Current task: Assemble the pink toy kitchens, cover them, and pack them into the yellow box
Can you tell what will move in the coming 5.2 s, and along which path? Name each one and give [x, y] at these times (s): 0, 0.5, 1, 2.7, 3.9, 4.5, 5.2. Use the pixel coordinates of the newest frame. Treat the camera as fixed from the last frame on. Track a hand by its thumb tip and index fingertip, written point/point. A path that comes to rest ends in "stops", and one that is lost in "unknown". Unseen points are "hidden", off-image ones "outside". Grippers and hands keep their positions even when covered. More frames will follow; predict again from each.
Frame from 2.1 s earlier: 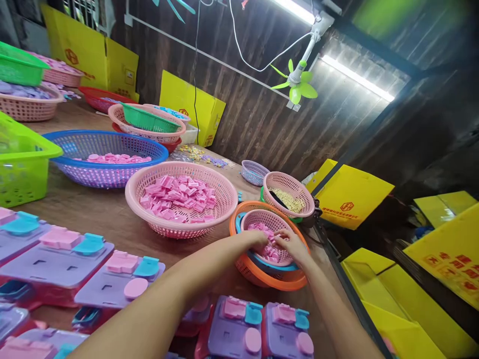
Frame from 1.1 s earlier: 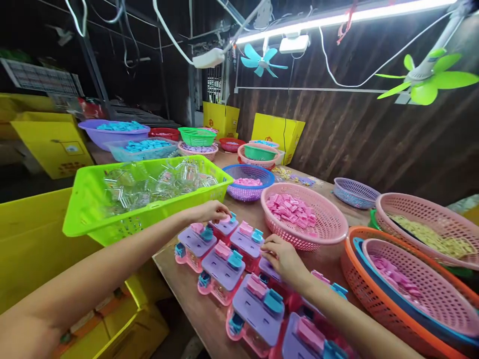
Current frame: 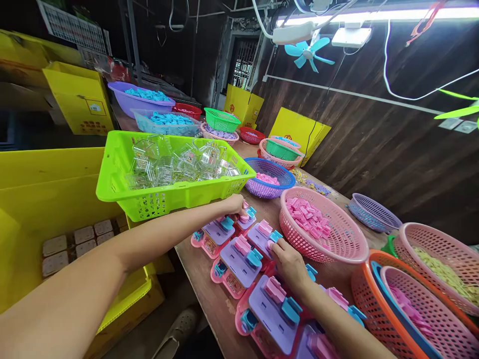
right hand: [271, 248]/[270, 253] [270, 249]/[270, 253] [274, 253]/[270, 253] outside/[476, 335] outside outside outside

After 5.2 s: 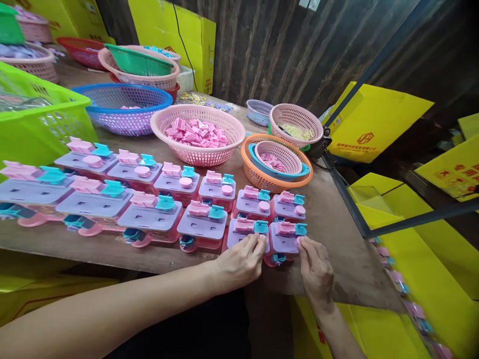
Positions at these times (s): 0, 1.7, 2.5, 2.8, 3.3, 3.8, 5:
right hand: [300, 248]/[298, 240] [282, 156]/[283, 156] [202, 234]/[202, 228] [207, 237]/[204, 228] [211, 238]/[205, 228] [211, 237]/[205, 226] [280, 161]/[279, 157]

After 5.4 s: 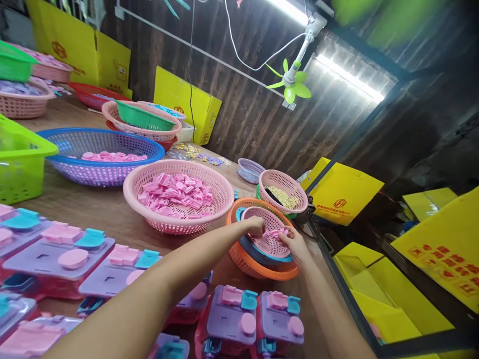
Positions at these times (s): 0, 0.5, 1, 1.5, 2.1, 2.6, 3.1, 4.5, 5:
small pink basket of pink pieces: [267, 233] [267, 233] [267, 233] [267, 233] [267, 233] [267, 233] [267, 233] [267, 233] [270, 224]
teal blue basket: [266, 256] [266, 256] [266, 256] [266, 256] [266, 256] [266, 256] [266, 256] [266, 256] [264, 238]
round pink toy piece: [285, 232] [270, 238] [164, 282] outside outside outside outside outside outside
right hand: [278, 232]/[281, 229] [266, 243]/[266, 228] outside outside outside outside outside [157, 293]/[156, 262] [272, 253]/[266, 245]

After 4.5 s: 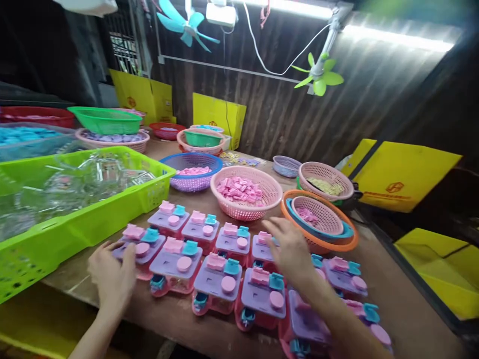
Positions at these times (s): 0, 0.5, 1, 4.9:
small pink basket of pink pieces: [317, 215] [318, 206] [397, 225] [366, 220]
teal blue basket: [317, 231] [313, 218] [389, 236] [371, 246]
right hand: [269, 236]/[263, 221] [326, 226]/[319, 221] [401, 244]/[393, 237] [274, 281]/[271, 279]

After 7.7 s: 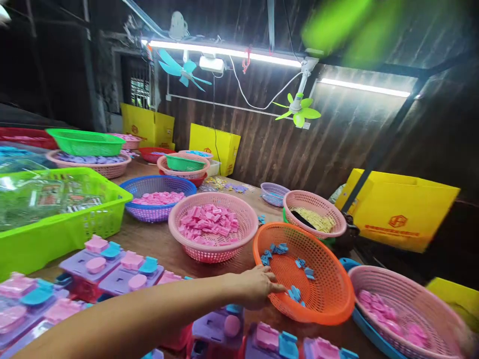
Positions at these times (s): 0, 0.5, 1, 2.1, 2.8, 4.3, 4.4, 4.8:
small pink basket of pink pieces: hidden hidden [297, 269] [297, 282] stops
teal blue basket: [374, 334] [380, 325] [386, 317] [307, 252] stops
left hand: [272, 308]/[288, 292] [312, 305]/[318, 261] [288, 288]/[281, 288] [278, 257]/[285, 245] [290, 254]/[289, 249] unknown

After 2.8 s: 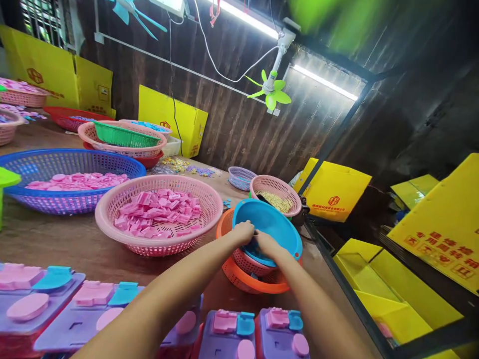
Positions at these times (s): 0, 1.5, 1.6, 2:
small purple toy piece: hidden [282, 349] [281, 350] outside
right hand: [257, 244]/[250, 240] outside outside outside/[281, 350]

